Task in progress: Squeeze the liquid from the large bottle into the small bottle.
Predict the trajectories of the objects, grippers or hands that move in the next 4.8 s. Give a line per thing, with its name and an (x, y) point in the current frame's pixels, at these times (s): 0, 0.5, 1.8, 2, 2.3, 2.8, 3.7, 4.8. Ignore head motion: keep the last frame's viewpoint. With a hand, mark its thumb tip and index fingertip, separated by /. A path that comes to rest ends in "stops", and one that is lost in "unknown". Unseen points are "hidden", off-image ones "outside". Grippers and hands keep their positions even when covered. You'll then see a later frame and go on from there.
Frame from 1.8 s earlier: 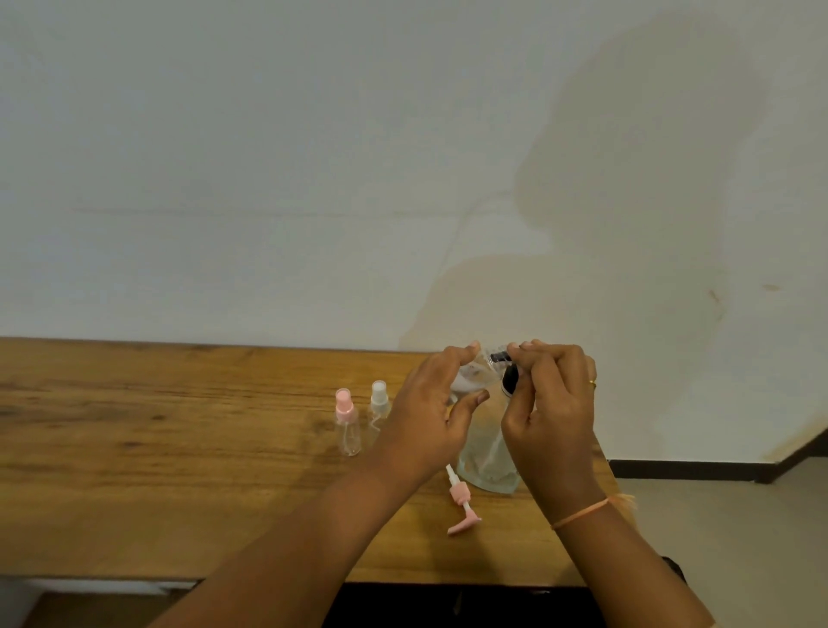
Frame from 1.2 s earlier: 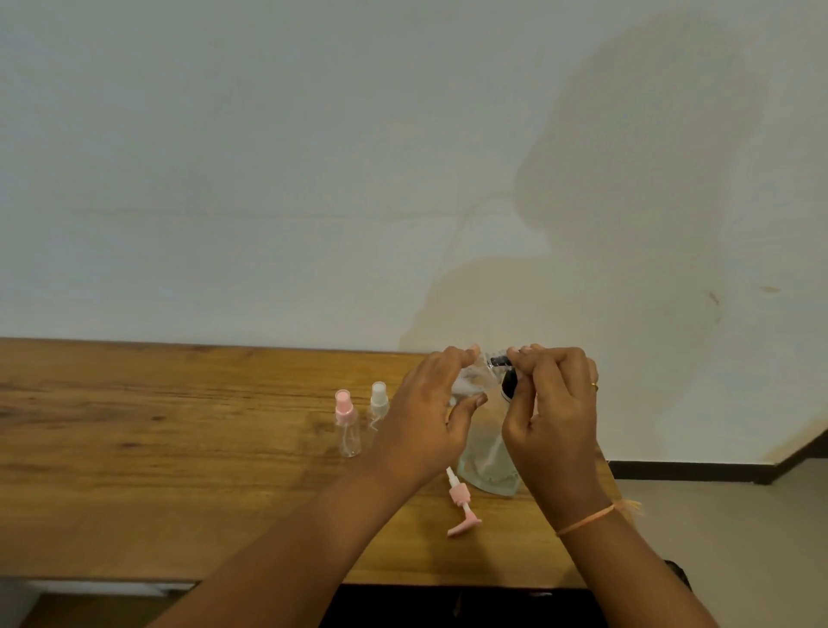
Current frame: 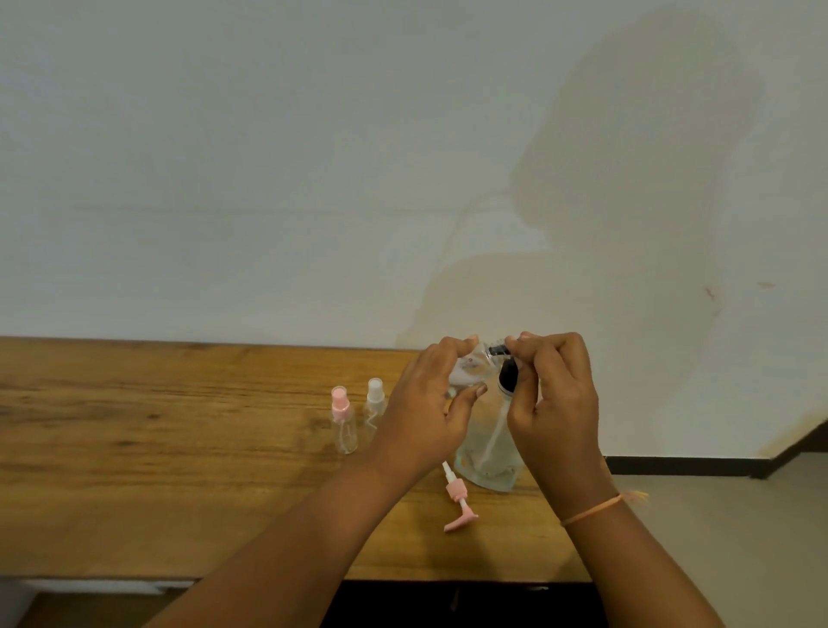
large clear bottle with black pump: (493, 431) (496, 433) (496, 432) (495, 434) (497, 434) (498, 435) (495, 436) (516, 422)
small clear bottle: (467, 370) (469, 367) (468, 368) (468, 373) (470, 368) (470, 369) (468, 378) (421, 364)
left hand: (484, 381)/(479, 341) (487, 380)/(482, 335) (486, 384)/(486, 343) (488, 389)/(485, 345) (489, 384)/(492, 347) (486, 383)/(483, 339) (484, 391)/(482, 352) (451, 369)/(431, 346)
right hand: (521, 363)/(514, 342) (527, 360)/(518, 341) (522, 361)/(512, 341) (520, 367)/(512, 347) (527, 357)/(516, 338) (526, 361)/(516, 342) (517, 370)/(512, 347) (547, 343)/(542, 322)

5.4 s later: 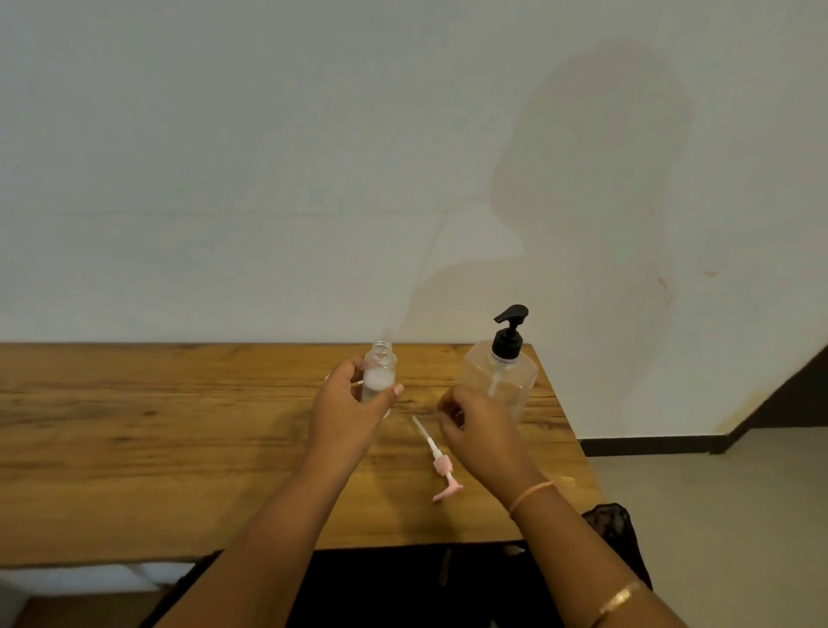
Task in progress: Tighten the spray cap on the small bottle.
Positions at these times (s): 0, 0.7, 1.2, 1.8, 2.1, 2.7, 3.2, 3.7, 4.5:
small clear bottle: (378, 375) (369, 374) (372, 369) (396, 388) (411, 395) (426, 391) (432, 395) stops
pink pump cap with tube: (444, 466) (429, 403) (445, 364) (440, 374) (443, 375) (434, 355) stops
left hand: (401, 383)/(382, 360) (392, 383)/(378, 361) (396, 376)/(379, 353) (412, 396)/(406, 366) (431, 406)/(426, 373) (446, 405)/(432, 369) (451, 409)/(440, 375) stops
right hand: (439, 407)/(436, 408) (420, 399)/(420, 393) (440, 362)/(429, 340) (427, 376)/(423, 348) (430, 374)/(428, 368) (442, 360)/(459, 312) (431, 363)/(459, 308) (422, 368)/(456, 311) (420, 368)/(425, 356)

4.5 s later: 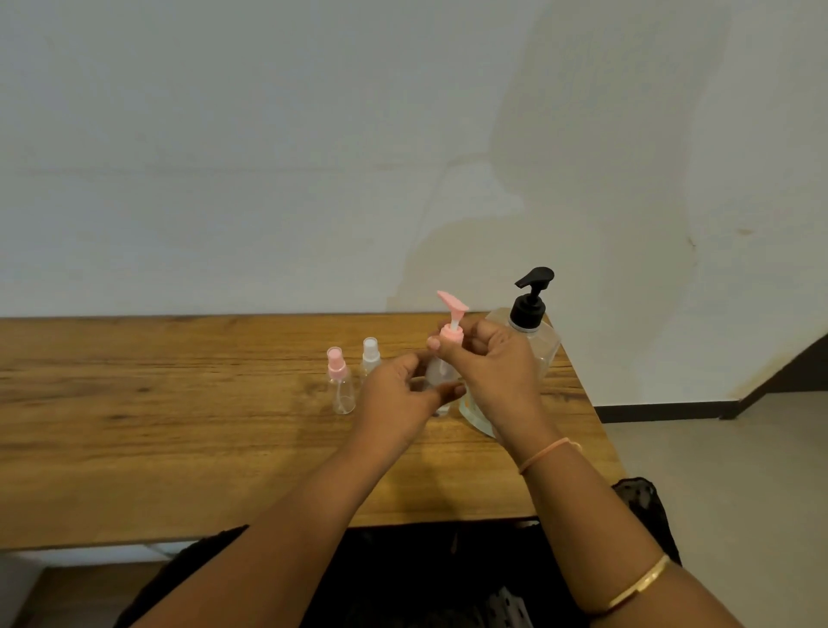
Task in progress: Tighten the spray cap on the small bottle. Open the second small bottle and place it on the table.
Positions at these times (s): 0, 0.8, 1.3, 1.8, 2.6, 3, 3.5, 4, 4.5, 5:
small clear bottle: (441, 373) (440, 384) (429, 397) (412, 379) stops
pink pump cap with tube: (452, 331) (442, 332) (427, 342) (419, 343) (398, 348) (399, 348) (413, 344) stops
small clear spray bottle body: (369, 368) (369, 368) (369, 368) (369, 368) (369, 368) (369, 368) (369, 368) (394, 389) (419, 411) (423, 411)
white spray cap with tube: (370, 350) (370, 350) (370, 350) (370, 350) (370, 350) (370, 350) (370, 350) (378, 351) (396, 357) (414, 355)
left hand: (467, 383)/(452, 347) (453, 393)/(455, 367) (441, 404)/(448, 378) (394, 374)/(386, 331) (362, 354)/(365, 333) (363, 356)/(366, 334) (374, 364)/(370, 323) (384, 355)/(381, 331) (409, 354)/(399, 320) (434, 374)/(435, 339)
right hand: (431, 340)/(436, 327) (434, 341)/(416, 323) (421, 347)/(407, 335) (412, 351)/(415, 341) (401, 353)/(408, 353) (399, 357)/(410, 354) (401, 397)/(410, 387) (419, 386)/(426, 384) (396, 408)/(397, 378) (402, 403)/(403, 376)

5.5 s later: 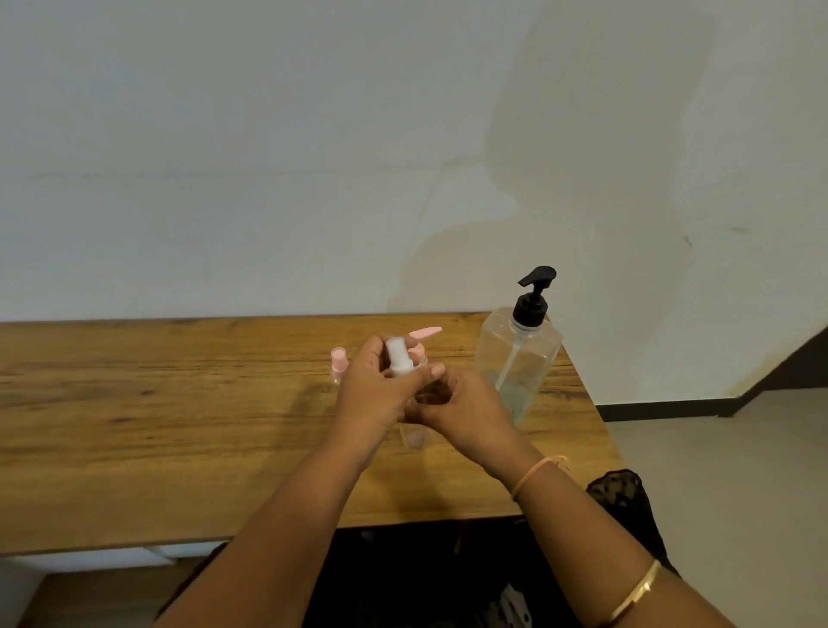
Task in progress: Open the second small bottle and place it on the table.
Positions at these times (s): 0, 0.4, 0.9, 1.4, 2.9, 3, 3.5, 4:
small clear spray bottle body: (413, 417) (418, 413) (422, 413) (424, 414) (461, 398) stops
white spray cap with tube: (399, 356) (412, 347) (411, 350) (414, 350) (422, 404) (435, 434) (427, 467) (426, 465)
left hand: (438, 359)/(419, 337) (428, 358)/(417, 328) (429, 358)/(403, 319) (422, 360)/(414, 333) (425, 405)/(427, 386) (426, 425)/(443, 414) (416, 464)/(444, 451) (413, 441)/(436, 405)
right hand: (392, 408)/(394, 377) (396, 402)/(403, 373) (397, 406)/(407, 377) (399, 404)/(411, 377) (441, 392)/(452, 366) stops

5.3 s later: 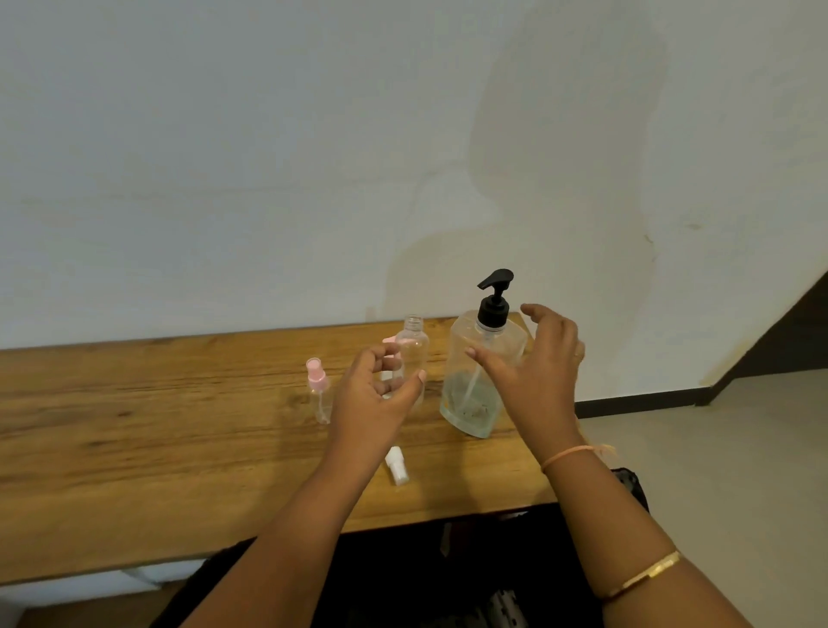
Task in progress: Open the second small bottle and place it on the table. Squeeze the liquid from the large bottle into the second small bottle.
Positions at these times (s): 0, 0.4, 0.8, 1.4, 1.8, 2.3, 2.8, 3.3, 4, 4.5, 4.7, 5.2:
small clear spray bottle body: (409, 361) (420, 357) (436, 360) (434, 337) (439, 338) (436, 328) (437, 319) (434, 314) (439, 323) (438, 324) (439, 320) (437, 327)
left hand: (424, 367)/(407, 345) (435, 368)/(417, 338) (457, 375)/(441, 350) (481, 354)/(454, 320) (483, 347)/(456, 317) (451, 340)/(432, 309) (463, 335)/(434, 276) (459, 328)/(438, 281) (465, 338)/(452, 282) (460, 343)/(455, 288) stops
right hand: (468, 344)/(518, 307) (470, 355)/(499, 309) (486, 351)/(495, 292) (492, 300)/(490, 272) (489, 298)/(492, 268) (502, 296)/(490, 274) (501, 302)/(491, 280) (499, 300)/(488, 287) (504, 303)/(488, 288) (506, 303)/(487, 292) (506, 306)/(490, 290) (504, 312)/(489, 299)

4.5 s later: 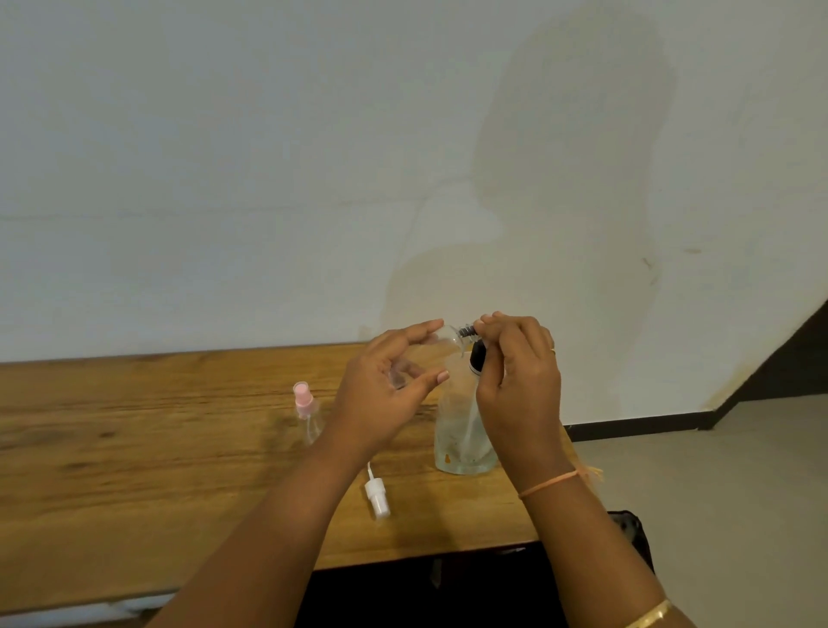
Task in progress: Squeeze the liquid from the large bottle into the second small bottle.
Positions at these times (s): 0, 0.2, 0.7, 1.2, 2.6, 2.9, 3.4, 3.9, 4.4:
right hand: (496, 335)/(478, 321) (497, 337)/(481, 319) (495, 342)/(480, 328) (494, 336)/(479, 319) (495, 352)/(479, 329) (496, 342)/(481, 325) (491, 340)/(477, 326) (495, 337)/(480, 324) (492, 344)/(477, 326)

